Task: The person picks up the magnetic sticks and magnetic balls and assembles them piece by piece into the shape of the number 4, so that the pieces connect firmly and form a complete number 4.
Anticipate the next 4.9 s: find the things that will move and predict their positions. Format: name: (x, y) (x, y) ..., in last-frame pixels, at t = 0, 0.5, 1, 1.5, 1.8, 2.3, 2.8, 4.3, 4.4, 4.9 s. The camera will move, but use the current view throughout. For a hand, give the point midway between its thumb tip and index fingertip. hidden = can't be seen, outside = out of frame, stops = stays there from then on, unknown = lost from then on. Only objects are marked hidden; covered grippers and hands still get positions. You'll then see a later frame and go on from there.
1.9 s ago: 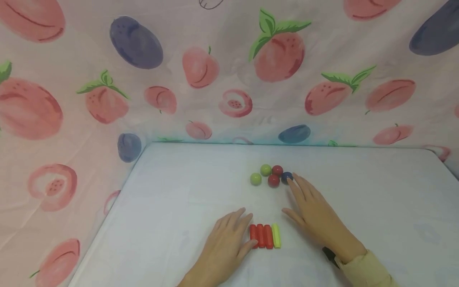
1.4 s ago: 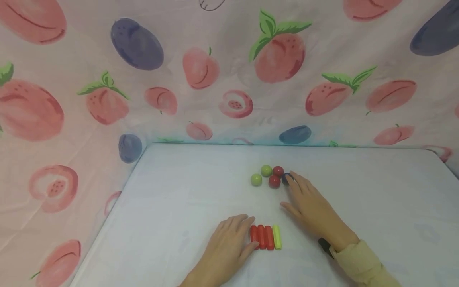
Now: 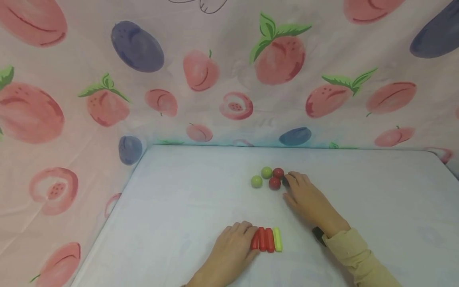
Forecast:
red magnetic stick: (255, 240) (255, 240) (253, 241) (250, 238) (248, 236) (245, 234) (244, 232) (247, 213) (248, 212) (251, 209)
blue magnetic ball: (287, 181) (287, 181) (288, 181) (288, 184) (288, 184) (289, 186) (290, 190) (286, 197) (285, 198) (279, 200)
left hand: (258, 241) (258, 241) (255, 240) (248, 237) (248, 237) (248, 238) (248, 235) (253, 215) (253, 214) (256, 210)
right hand: (287, 185) (288, 184) (289, 184) (289, 186) (289, 186) (289, 188) (290, 191) (286, 200) (285, 200) (280, 203)

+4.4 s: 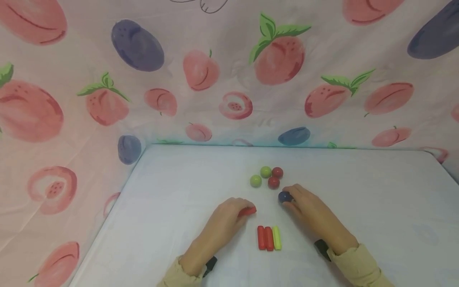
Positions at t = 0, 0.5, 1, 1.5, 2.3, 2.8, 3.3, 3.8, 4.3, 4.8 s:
red magnetic stick: (247, 211) (251, 208) (254, 206) (257, 207) (258, 208) (260, 208) stops
blue magnetic ball: (284, 197) (278, 199) (275, 202) (273, 204) (274, 205) (276, 206) stops
left hand: (253, 213) (255, 209) (259, 208) (261, 208) (259, 208) (259, 208) (257, 205) (253, 196) (255, 185) (256, 182)
right hand: (284, 200) (279, 202) (275, 205) (272, 207) (273, 208) (275, 209) stops

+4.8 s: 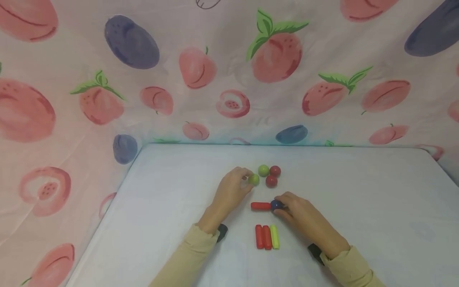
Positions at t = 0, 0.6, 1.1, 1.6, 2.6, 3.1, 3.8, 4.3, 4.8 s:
green magnetic ball: (254, 179) (255, 179) (256, 179) (257, 181) (248, 190) (246, 195) (243, 202) stops
left hand: (254, 181) (256, 181) (257, 180) (259, 180) (251, 189) (250, 195) (247, 203) stops

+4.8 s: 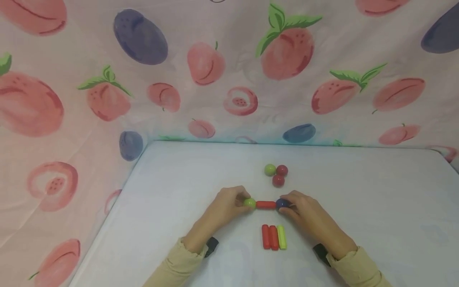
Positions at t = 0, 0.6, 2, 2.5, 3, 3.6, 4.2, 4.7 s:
yellow-green magnetic stick: (282, 238) (282, 238) (282, 238) (282, 237) (282, 237) (281, 231) (278, 223) (273, 212)
right hand: (281, 207) (281, 207) (279, 232) (281, 240) (281, 239) (279, 235) (277, 225) (271, 216)

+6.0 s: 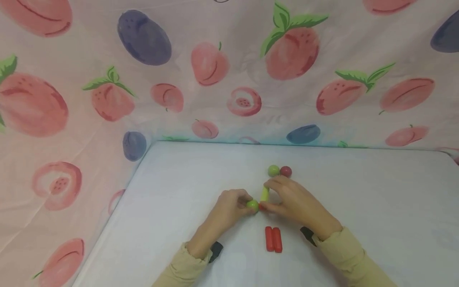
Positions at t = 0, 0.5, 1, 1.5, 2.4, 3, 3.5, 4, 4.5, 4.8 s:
yellow-green magnetic stick: (265, 195) (260, 192) (258, 190) (256, 190) stops
right hand: (264, 197) (260, 193) (257, 192) (256, 191) (255, 194) (257, 192) (260, 196) (266, 203) (270, 215) (273, 221)

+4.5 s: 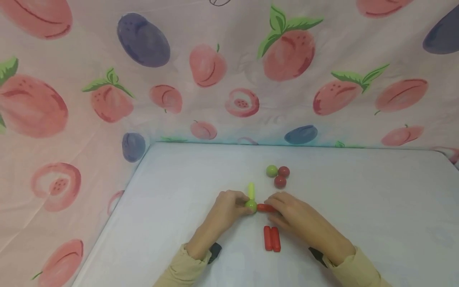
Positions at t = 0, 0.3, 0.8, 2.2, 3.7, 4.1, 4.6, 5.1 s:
red magnetic stick: (275, 239) (275, 239) (275, 239) (277, 237) (283, 204) (283, 199) stops
right hand: (268, 214) (271, 220) (273, 229) (275, 239) (281, 206) (282, 201) stops

